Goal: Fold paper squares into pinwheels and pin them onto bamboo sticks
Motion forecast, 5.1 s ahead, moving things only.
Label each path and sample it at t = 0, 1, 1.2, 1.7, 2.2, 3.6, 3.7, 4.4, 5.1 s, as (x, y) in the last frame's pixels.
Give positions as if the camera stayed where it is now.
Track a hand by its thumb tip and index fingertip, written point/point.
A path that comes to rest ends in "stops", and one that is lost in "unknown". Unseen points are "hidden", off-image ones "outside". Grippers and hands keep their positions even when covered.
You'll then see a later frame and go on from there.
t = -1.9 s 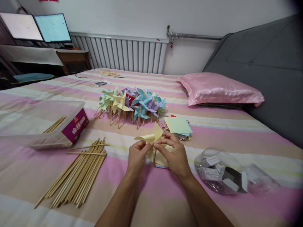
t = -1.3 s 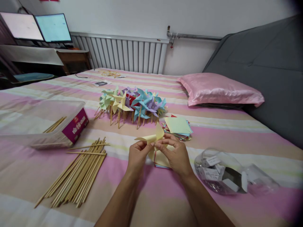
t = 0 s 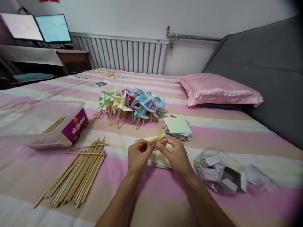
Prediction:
pale yellow paper pinwheel: (154, 140) (156, 141) (157, 141) (156, 140) (157, 140) (157, 141) (157, 142) (161, 145) (160, 145)
left hand: (156, 144)/(154, 147) (156, 143)/(153, 149) (156, 143)/(153, 147) (156, 144)/(154, 146) (156, 144)/(154, 146) (158, 146)/(155, 148) (157, 145)/(154, 147) (156, 147)/(156, 149) (97, 148)/(99, 147)
right hand: (157, 144)/(157, 146) (157, 144)/(155, 143) (157, 144)/(154, 143) (157, 143)/(155, 143) (156, 144)/(154, 140) (157, 144)/(154, 140) (156, 144)/(154, 142) (156, 146)/(156, 145) (157, 146)/(157, 146)

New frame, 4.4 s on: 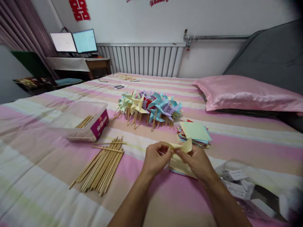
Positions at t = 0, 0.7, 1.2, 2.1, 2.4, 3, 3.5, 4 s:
pale yellow paper pinwheel: (179, 148) (178, 148) (179, 148) (179, 161) (177, 160) stops
bamboo stick: (110, 143) (109, 145) (120, 132) (165, 149) stops
left hand: (174, 149)/(174, 151) (117, 144)/(118, 143) (127, 132)/(129, 128) (163, 151)/(168, 150) (161, 153)/(163, 150) (163, 153)/(165, 154) stops
right hand: (174, 148)/(173, 147) (175, 148)/(174, 149) (177, 148)/(174, 146) (181, 158)/(178, 156) (181, 154)/(177, 153) stops

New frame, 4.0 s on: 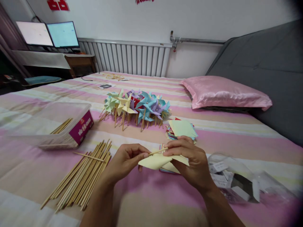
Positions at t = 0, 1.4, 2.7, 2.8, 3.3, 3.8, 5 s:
pale yellow paper pinwheel: (162, 161) (164, 162) (167, 149) (173, 145) (181, 136) (172, 125) (171, 124)
bamboo stick: (151, 153) (150, 155) (155, 153) (157, 152) (165, 146) (162, 138) (163, 134)
left hand: (151, 155)/(152, 157) (150, 156)/(150, 161) (157, 155)/(158, 160) (158, 155)/(160, 156) (154, 151)/(157, 154) (155, 145)/(155, 149) (154, 146)/(152, 147)
right hand: (167, 156)/(164, 155) (167, 157)/(166, 157) (171, 149)/(174, 143) (172, 146)/(176, 137) (181, 138)/(186, 126) (172, 138)/(165, 143) (180, 137)/(181, 134)

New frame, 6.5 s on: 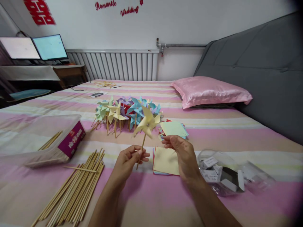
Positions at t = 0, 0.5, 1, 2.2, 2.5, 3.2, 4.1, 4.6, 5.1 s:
pale yellow paper pinwheel: (147, 123) (163, 136) (164, 139) (160, 138) (164, 142) (155, 134) (144, 123) (149, 130) (140, 123)
bamboo stick: (142, 148) (152, 158) (154, 160) (153, 157) (156, 160) (151, 153) (143, 146) (144, 151) (137, 145)
left hand: (145, 151)/(145, 152) (154, 161)/(153, 166) (156, 163)/(155, 170) (154, 170)/(154, 171) (154, 174)/(156, 176) (153, 168)/(152, 169) (149, 158)/(144, 159) (148, 159)/(141, 160) (143, 152)/(137, 154)
right hand: (170, 137)/(165, 139) (166, 139)/(164, 134) (165, 139)/(163, 135) (166, 139)/(170, 130) (168, 138)/(168, 137) (171, 135)/(169, 130) (171, 135)/(169, 138) (162, 141)/(162, 141) (155, 148)/(155, 148)

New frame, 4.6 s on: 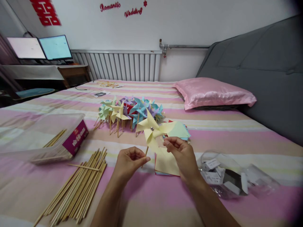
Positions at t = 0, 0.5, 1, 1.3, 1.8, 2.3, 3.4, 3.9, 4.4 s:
pale yellow paper pinwheel: (153, 129) (143, 123) (122, 118) (116, 118) (94, 105) (96, 113) (101, 112) (103, 111) (103, 111)
bamboo stick: (147, 150) (141, 144) (123, 139) (118, 138) (88, 125) (95, 128) (96, 126) (99, 126) (99, 126)
left hand: (151, 158)/(144, 159) (146, 151)/(139, 154) (127, 146)/(124, 148) (120, 145)/(118, 147) (95, 132)/(94, 133) (98, 132)/(96, 132) (100, 132)/(96, 130) (90, 161)/(94, 152) outside/(124, 212)
right hand: (165, 141)/(165, 141) (158, 148)/(158, 147) (131, 184)/(131, 183) (137, 179)/(138, 175) (137, 182)/(136, 179) (136, 179)/(137, 178) (136, 177)/(137, 178) (137, 177)/(137, 176) (136, 178)/(137, 175)

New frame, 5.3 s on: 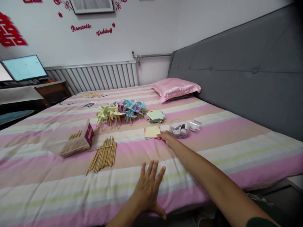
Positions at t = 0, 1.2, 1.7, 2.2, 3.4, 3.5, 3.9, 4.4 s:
stack of pre-cut paper squares: (152, 132) (157, 150) stops
pale yellow pre-cut paper square: (152, 132) (157, 149) stops
small metal thumbtack: hidden hidden (197, 131) (188, 139) (181, 142) stops
left hand: (168, 219)/(165, 168) (156, 164)/(155, 151) (157, 166)/(155, 155) (157, 166)/(156, 156) (156, 167)/(149, 153) (156, 167)/(149, 153) (156, 167)/(151, 153) (157, 167)/(155, 153)
right hand: (157, 130)/(158, 129) (199, 130)/(194, 126) (198, 131)/(196, 130) (190, 140)/(189, 139) (166, 157)/(163, 152) stops

